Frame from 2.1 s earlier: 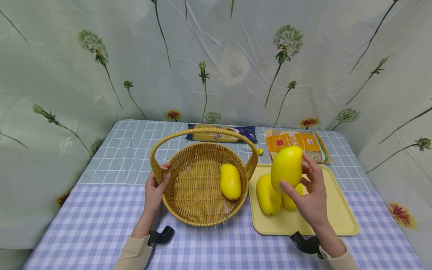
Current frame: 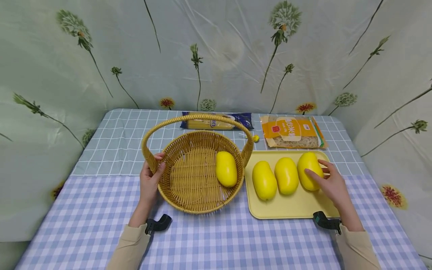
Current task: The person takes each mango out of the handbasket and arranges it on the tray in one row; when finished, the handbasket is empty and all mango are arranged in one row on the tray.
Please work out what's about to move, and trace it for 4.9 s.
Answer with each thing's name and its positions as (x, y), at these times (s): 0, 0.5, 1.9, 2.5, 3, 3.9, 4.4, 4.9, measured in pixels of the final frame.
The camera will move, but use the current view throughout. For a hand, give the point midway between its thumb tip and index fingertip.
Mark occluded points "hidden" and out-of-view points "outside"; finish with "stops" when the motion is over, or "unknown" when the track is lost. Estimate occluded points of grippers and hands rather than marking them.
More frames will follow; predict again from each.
right hand: (314, 166) (312, 168) (249, 169) (214, 166) (212, 163) (211, 167) stops

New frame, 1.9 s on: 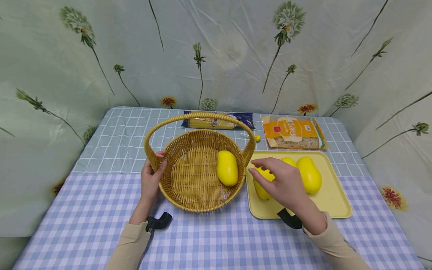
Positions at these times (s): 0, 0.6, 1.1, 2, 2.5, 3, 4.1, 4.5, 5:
yellow mango: (227, 168) (227, 168) (225, 169) (221, 170) (219, 170) (219, 170) (213, 172) stops
right hand: (251, 169) (216, 165) (213, 162) (212, 166) (211, 166) (211, 166) (205, 168) (204, 166) (208, 168)

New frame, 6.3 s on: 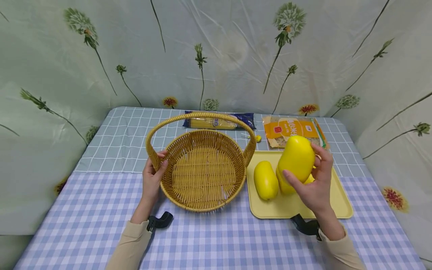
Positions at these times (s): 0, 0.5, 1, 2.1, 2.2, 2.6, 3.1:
yellow mango: (296, 164) (334, 161) (341, 165) (331, 174) stops
right hand: (298, 158) (340, 159) (345, 162) (335, 171) stops

